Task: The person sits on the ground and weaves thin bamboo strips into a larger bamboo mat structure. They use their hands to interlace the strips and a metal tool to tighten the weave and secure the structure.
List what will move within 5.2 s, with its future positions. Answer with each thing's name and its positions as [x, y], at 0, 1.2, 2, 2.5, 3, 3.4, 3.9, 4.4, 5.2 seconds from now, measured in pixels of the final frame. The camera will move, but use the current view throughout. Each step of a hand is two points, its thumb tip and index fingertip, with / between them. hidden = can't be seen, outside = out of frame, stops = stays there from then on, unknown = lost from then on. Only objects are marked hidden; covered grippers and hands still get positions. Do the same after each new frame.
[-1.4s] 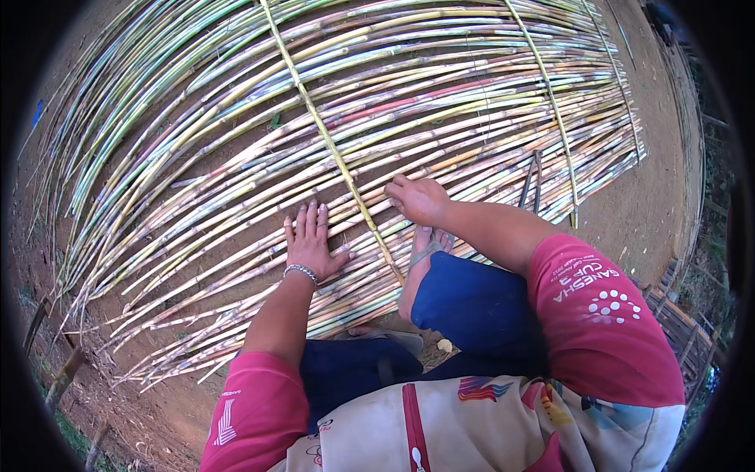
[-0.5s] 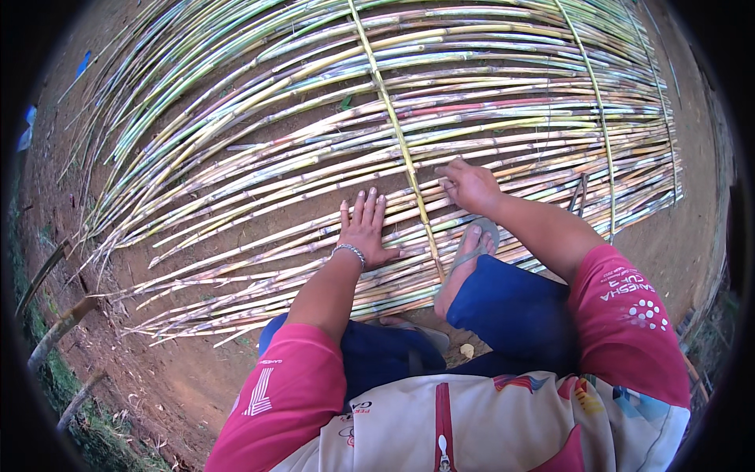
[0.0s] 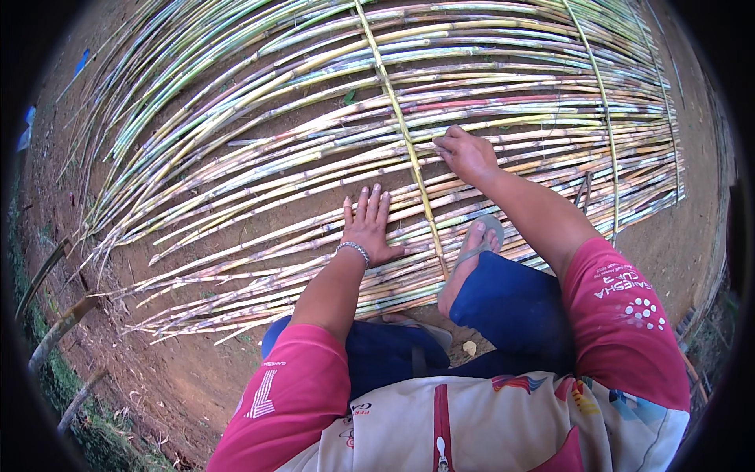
right hand: [440, 149]/[437, 142] [431, 162]/[427, 144] [443, 162]/[437, 156] [443, 157]/[440, 151] [436, 156]/[437, 149] [379, 162]/[376, 152] [297, 183]/[300, 173] [305, 182]/[304, 179] [321, 211]/[302, 199]

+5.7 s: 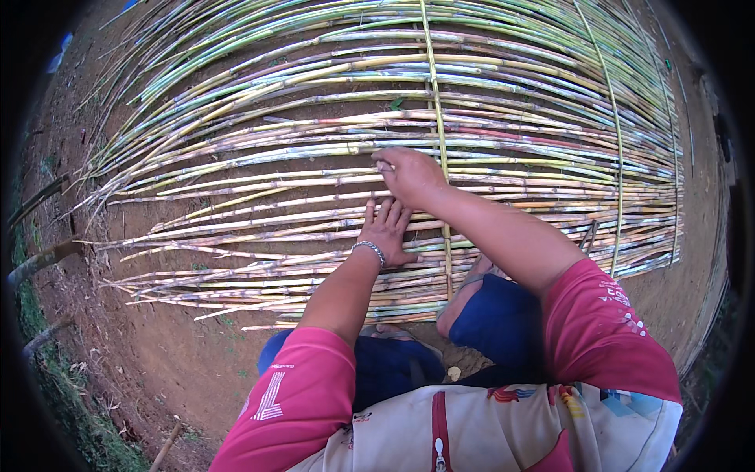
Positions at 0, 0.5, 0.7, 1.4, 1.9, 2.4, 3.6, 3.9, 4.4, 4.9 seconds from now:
slender yellow bamboo cane: [429, 162] [416, 165] [417, 167] [416, 166] [415, 153] [438, 164] [438, 164] [450, 169] [443, 178] [432, 157]
left hand: [419, 260]/[407, 207] [382, 209]/[362, 179] [383, 213]/[354, 174] [387, 225]/[356, 184] [387, 226]/[359, 189] [382, 226]/[352, 189] [413, 216]/[398, 181] [414, 223]/[395, 183] stops
right hand: [382, 166]/[376, 158] [399, 164]/[396, 166] [404, 165]/[401, 165] [400, 169]/[399, 167] [396, 163]/[400, 155] [477, 145]/[482, 148] [473, 200]/[474, 187] [488, 202]/[490, 188] [480, 191]/[485, 189] [477, 181]/[479, 166]

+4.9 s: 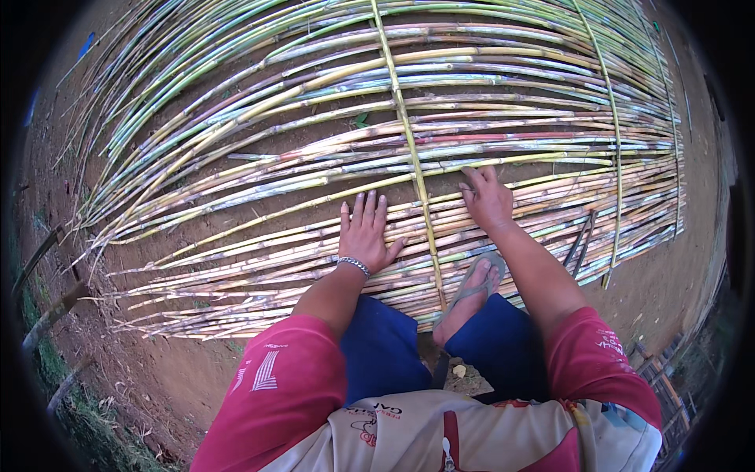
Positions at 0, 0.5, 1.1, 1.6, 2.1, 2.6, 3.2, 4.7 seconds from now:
right hand: [463, 187]/[463, 171] [437, 183]/[437, 175] [438, 179]/[439, 168] [363, 204]/[348, 186] [352, 193]/[349, 186] [345, 198]/[350, 193] [444, 171]/[441, 153] [447, 184]/[442, 158]

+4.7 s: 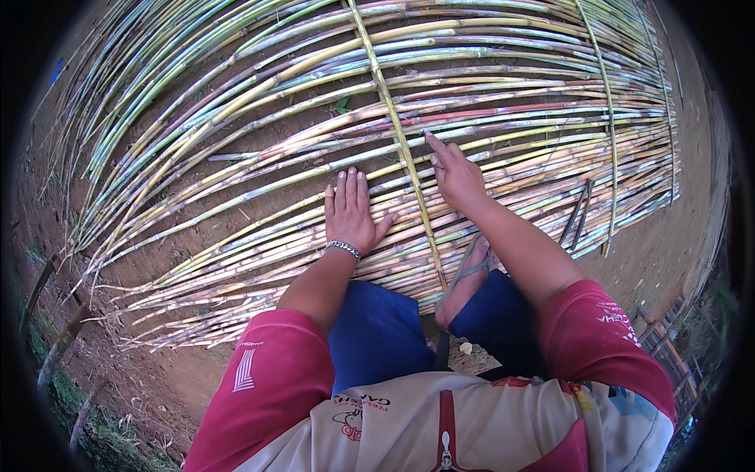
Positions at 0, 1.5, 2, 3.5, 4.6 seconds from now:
right hand: [436, 162]/[428, 136] [444, 157]/[439, 143] [433, 146]/[421, 132] [430, 170]/[423, 144] [427, 146]/[433, 143]

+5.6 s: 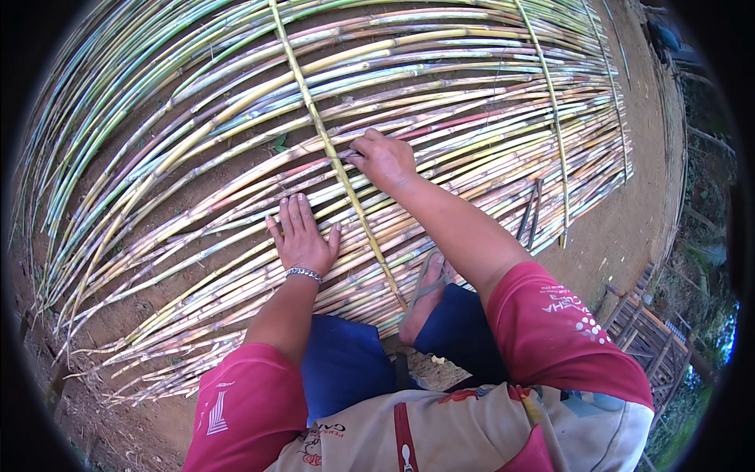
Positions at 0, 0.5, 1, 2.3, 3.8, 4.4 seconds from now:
right hand: [351, 159]/[357, 151] [350, 163]/[360, 154] [344, 128]/[354, 122] [363, 143]/[352, 124] [358, 123]/[352, 118] [347, 136]/[354, 128]

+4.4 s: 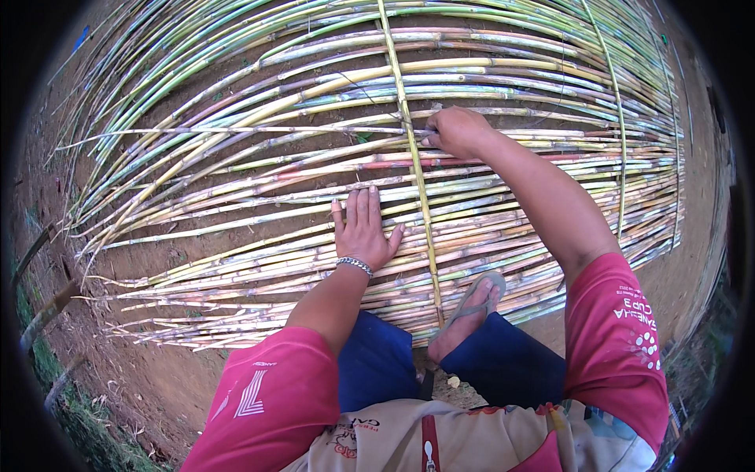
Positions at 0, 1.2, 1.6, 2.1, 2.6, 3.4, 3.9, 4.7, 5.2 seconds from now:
thin cream bamboo cane: [419, 132] [419, 135] [416, 136] [418, 144] [420, 134] [418, 136] [424, 159] stops
left hand: [399, 225]/[369, 188] [343, 172]/[330, 158] [292, 166]/[290, 162] [279, 184]/[277, 180] [331, 170]/[326, 149] [369, 186]/[353, 150] [368, 188]/[351, 149] stops
right hand: [428, 142]/[435, 136] [421, 144]/[439, 138] [422, 143]/[436, 135] [423, 150]/[437, 140] [416, 140]/[429, 128] [425, 146]/[422, 141] [435, 134]/[436, 131] [441, 162]/[440, 138] [441, 201]/[437, 177]

